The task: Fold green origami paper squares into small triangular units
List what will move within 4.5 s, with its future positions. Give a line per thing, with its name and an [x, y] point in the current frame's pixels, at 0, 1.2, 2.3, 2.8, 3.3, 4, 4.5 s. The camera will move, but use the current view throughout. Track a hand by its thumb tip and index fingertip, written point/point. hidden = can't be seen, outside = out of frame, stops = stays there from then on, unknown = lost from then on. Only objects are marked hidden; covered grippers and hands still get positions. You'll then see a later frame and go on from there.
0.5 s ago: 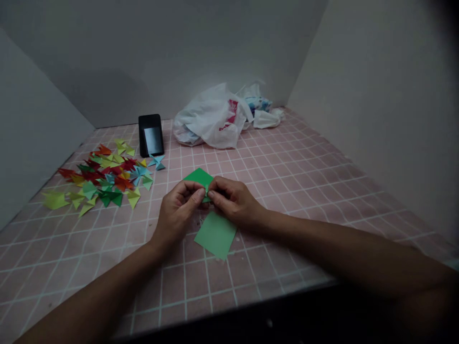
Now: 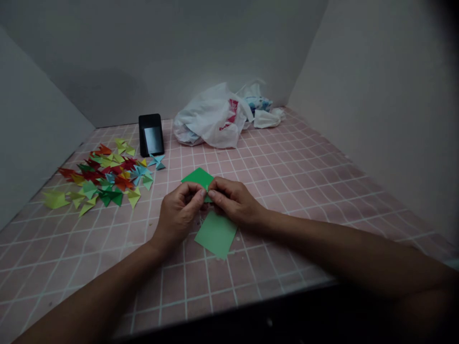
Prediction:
right hand: [207, 194]/[213, 201] [204, 195]/[211, 199] [206, 189]/[213, 196] [204, 197]/[215, 204] [202, 201]/[213, 207] [212, 182]/[213, 182] [208, 187]/[209, 185]

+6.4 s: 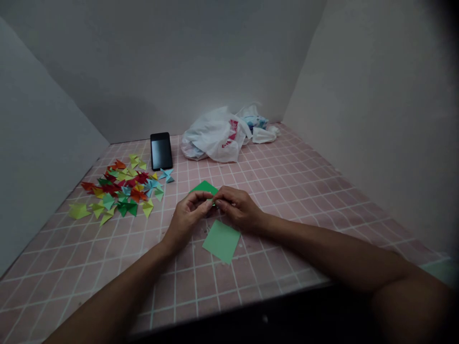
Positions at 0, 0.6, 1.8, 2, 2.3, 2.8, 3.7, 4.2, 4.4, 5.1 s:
left hand: [213, 202]/[212, 198] [217, 203]/[212, 197] [211, 198]/[207, 201] [211, 200]/[205, 200] [214, 202]/[207, 202] [212, 202]/[206, 199] [210, 201]/[202, 200] [212, 204]/[206, 201] stops
right hand: [215, 202]/[216, 208] [215, 204]/[216, 207] [218, 199]/[219, 203] [216, 201]/[217, 205] [218, 200]/[219, 206] [217, 200]/[210, 202] [219, 201]/[206, 198] [216, 201]/[208, 199] [216, 200]/[213, 202] [214, 202]/[214, 201]

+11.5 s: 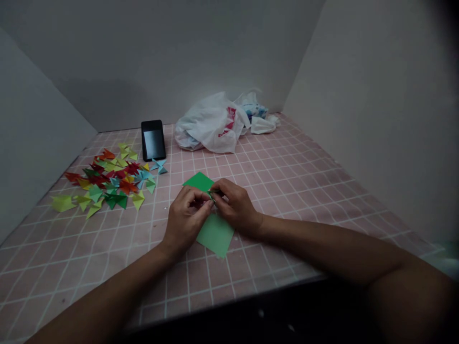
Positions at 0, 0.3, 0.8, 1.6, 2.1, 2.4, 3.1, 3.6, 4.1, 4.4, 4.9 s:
small folded light green origami piece: [211, 198] [209, 195] [212, 197] [207, 197] [206, 195] [207, 195] [207, 193] [204, 189] [207, 187] stops
left hand: [208, 201]/[209, 203] [211, 200]/[203, 190] [210, 199]/[208, 196] [205, 197]/[202, 195] [203, 195]/[201, 194] [205, 198]/[204, 196] [209, 197]/[205, 198] [203, 190]/[204, 190] [203, 190]/[201, 192] [204, 191]/[198, 194] [207, 192]/[199, 189]
right hand: [213, 194]/[213, 198] [208, 196]/[211, 196] [213, 196]/[210, 190] [210, 195]/[210, 192] [209, 197]/[208, 192] [212, 196]/[212, 200] [211, 195]/[212, 200] [207, 198]/[206, 191] [215, 190]/[213, 194] stops

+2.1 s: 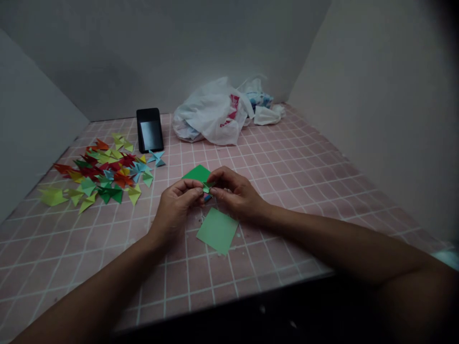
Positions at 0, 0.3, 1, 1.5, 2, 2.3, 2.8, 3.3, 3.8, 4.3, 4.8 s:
right hand: [210, 191]/[209, 186] [213, 191]/[213, 195] [213, 189]/[214, 195] [209, 193]/[208, 184] [216, 184]/[214, 188] [216, 186]/[213, 189] [215, 187]/[213, 191] [214, 188]/[213, 191] [212, 190]/[212, 193] [215, 187]/[213, 191] [214, 189]/[212, 197]

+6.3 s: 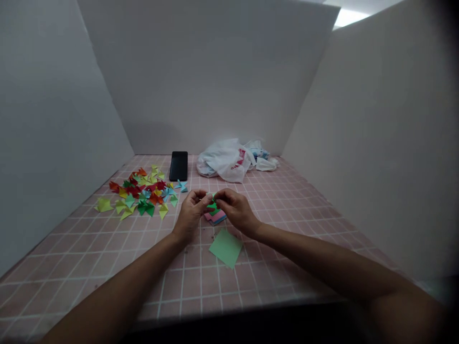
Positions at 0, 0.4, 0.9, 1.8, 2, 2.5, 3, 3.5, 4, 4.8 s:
small folded light green origami piece: [212, 197] [207, 195] [200, 194] [205, 191] [205, 191] [206, 191] [204, 191] stops
left hand: [213, 195]/[206, 195] [209, 198]/[201, 192] [201, 195]/[195, 191] [207, 201]/[198, 192] [203, 192]/[199, 197] [205, 196]/[202, 202] [202, 191]/[201, 195] stops
right hand: [218, 201]/[214, 202] [209, 199]/[210, 200] [202, 198]/[202, 199] [207, 192]/[208, 195] [207, 193]/[207, 196] [209, 192]/[209, 193] [209, 193]/[209, 195] [208, 194]/[207, 197] [208, 193]/[209, 196] [208, 192]/[207, 193]

